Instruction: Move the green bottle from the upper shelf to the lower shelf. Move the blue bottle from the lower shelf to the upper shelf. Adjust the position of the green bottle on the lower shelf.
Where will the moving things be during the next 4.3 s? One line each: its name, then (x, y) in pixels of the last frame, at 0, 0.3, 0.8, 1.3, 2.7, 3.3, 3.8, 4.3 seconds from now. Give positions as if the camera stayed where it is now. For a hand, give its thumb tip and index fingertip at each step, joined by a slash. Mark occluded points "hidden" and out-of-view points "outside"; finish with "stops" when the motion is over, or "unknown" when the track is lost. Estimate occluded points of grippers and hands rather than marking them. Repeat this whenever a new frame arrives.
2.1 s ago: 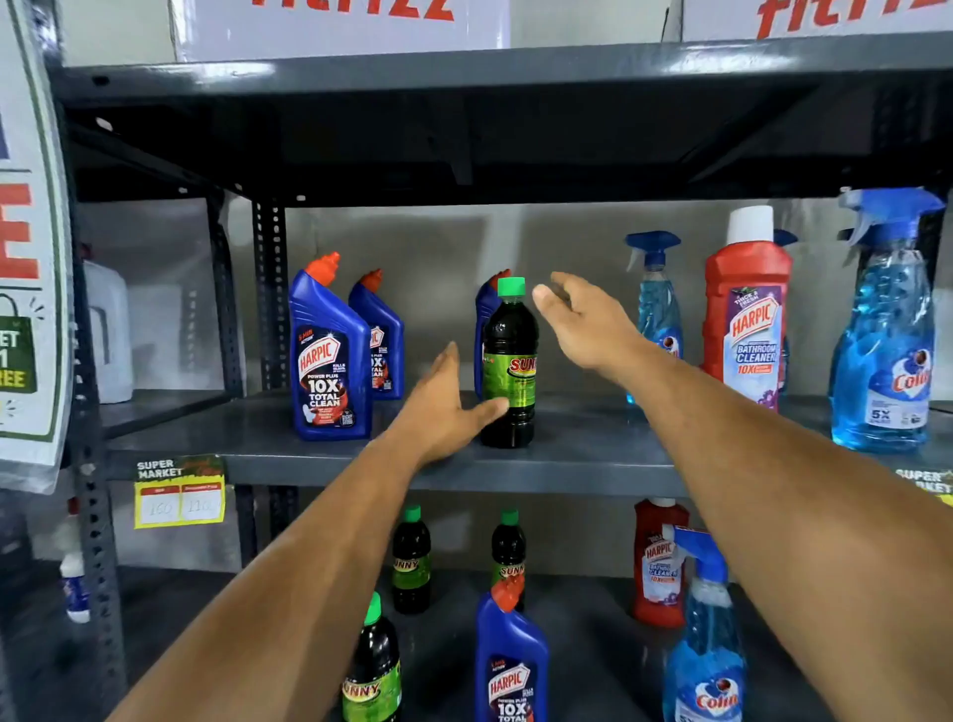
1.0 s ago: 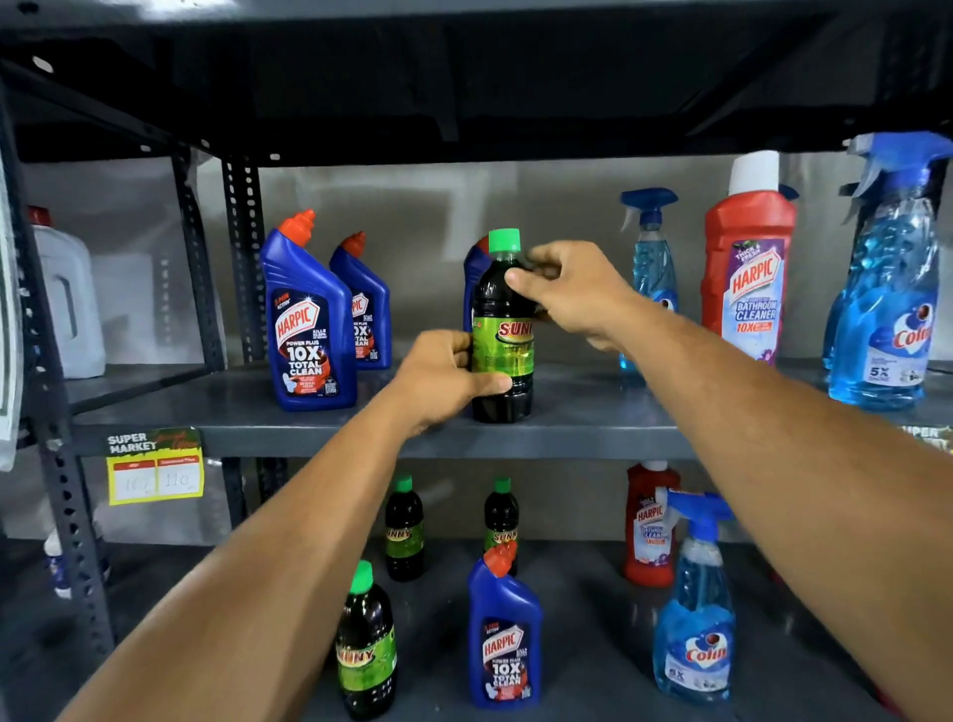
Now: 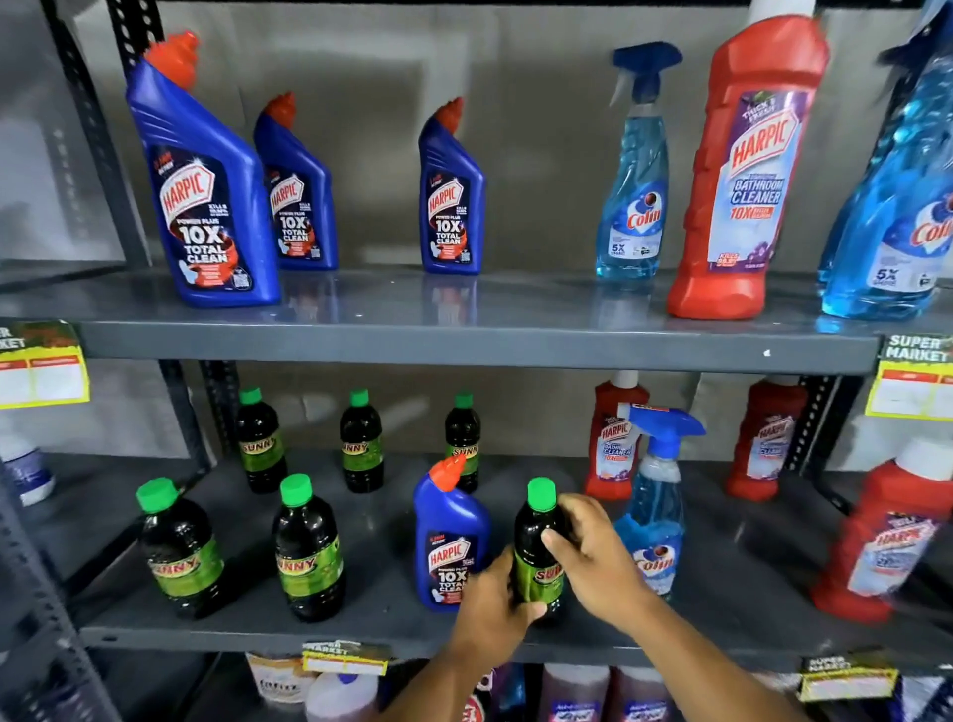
dark Sunny bottle with green cap and label: (542, 558) (542, 558) (533, 562) (533, 562) (533, 562) (534, 552) (503, 554) (447, 552)
blue Harpic bottle with orange cap: (451, 542) (451, 542) (451, 542) (451, 543) (435, 196) stops
left hand: (540, 615)/(537, 550) (528, 640)/(526, 581) (417, 595)/(425, 547) (428, 579)/(432, 547) (380, 232)/(363, 197) (544, 608)/(534, 562) (506, 607)/(499, 563) (456, 607)/(447, 557)
right hand: (545, 539)/(544, 504) (546, 541)/(550, 501) (455, 490)/(450, 442) (439, 484)/(439, 466) (419, 52)/outside (533, 513)/(526, 473) (502, 518)/(495, 476) (451, 516)/(446, 472)

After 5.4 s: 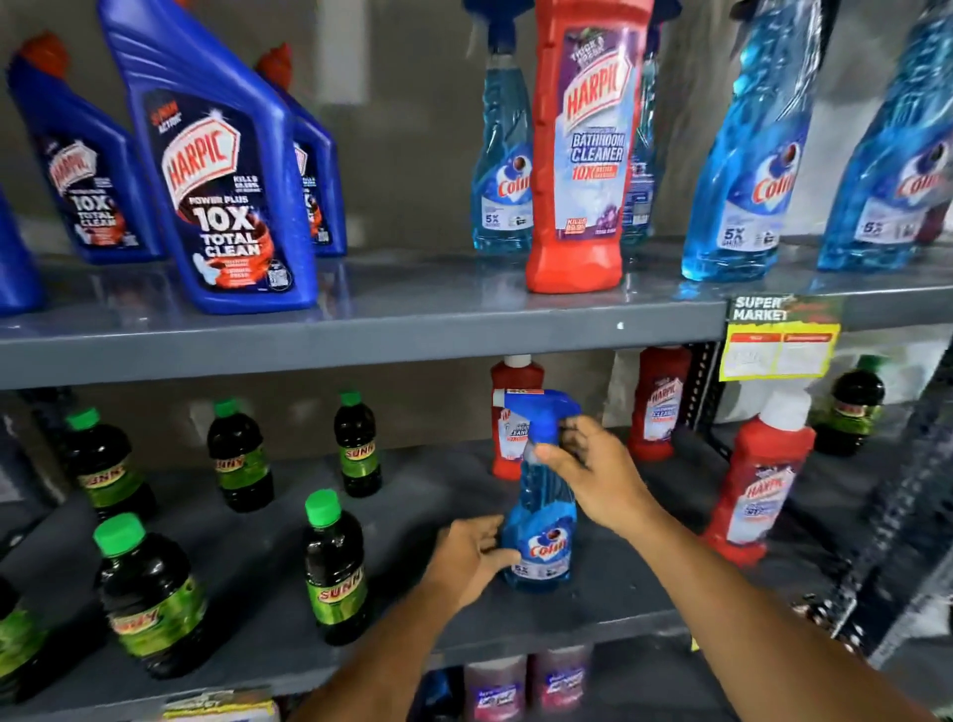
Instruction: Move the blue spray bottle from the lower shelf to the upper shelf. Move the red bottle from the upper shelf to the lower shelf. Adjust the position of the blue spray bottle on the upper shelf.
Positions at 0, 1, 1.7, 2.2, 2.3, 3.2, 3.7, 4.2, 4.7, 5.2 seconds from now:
blue Colin spray bottle: (542, 499) (462, 58) (451, 123) (448, 124) (448, 124) (448, 124) (448, 124) (448, 124) (461, 115) (534, 119)
red Harpic bottle with white cap: (585, 134) (585, 134) (585, 134) (586, 110) (587, 112) (595, 488) (553, 515) (566, 515) stops
left hand: (510, 564)/(511, 526) (401, 199)/(394, 132) (411, 213)/(398, 175) (601, 213)/(545, 178) (601, 223)/(545, 192) (561, 584)/(564, 541) (540, 576)/(539, 545) (507, 473)/(497, 421) (433, 161)/(438, 206) (518, 170)/(509, 182)
right hand: (535, 453)/(540, 432) outside outside outside outside (597, 379)/(586, 338) (553, 437)/(548, 409) (600, 358)/(601, 325) (497, 159)/(511, 94) (579, 159)/(602, 88)

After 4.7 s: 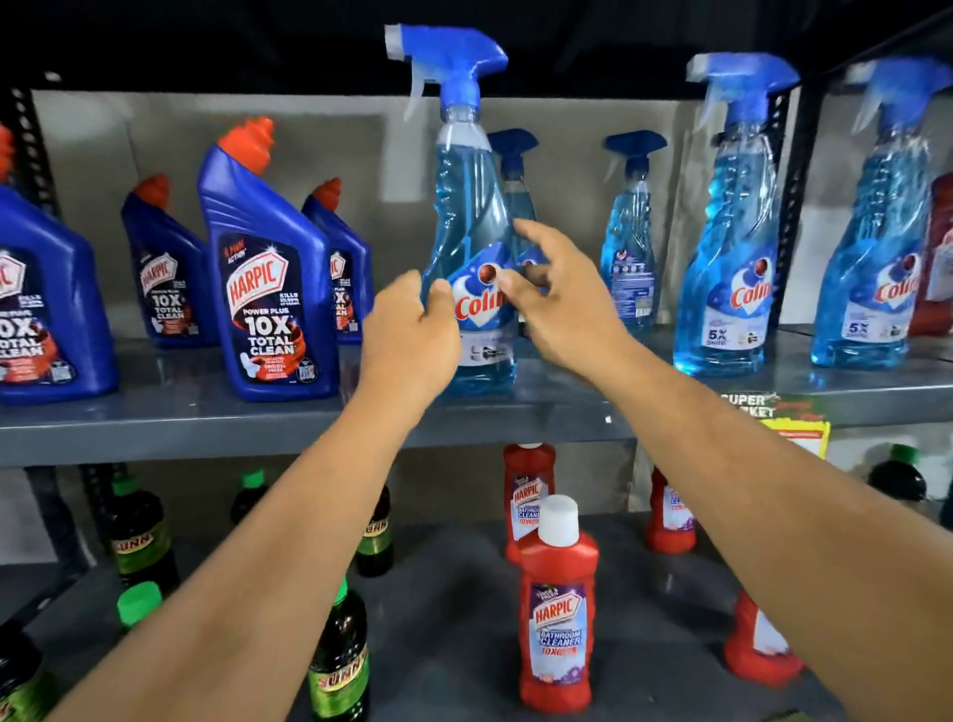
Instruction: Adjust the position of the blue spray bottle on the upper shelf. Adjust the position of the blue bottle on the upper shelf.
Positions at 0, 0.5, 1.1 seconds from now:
blue Colin spray bottle: (469, 238) (533, 237) (534, 245)
left hand: (440, 280)/(441, 317) (510, 287)/(505, 294) (543, 623)/(545, 620)
right hand: (495, 276)/(507, 225) (565, 276)/(584, 219) (573, 666)/(577, 598)

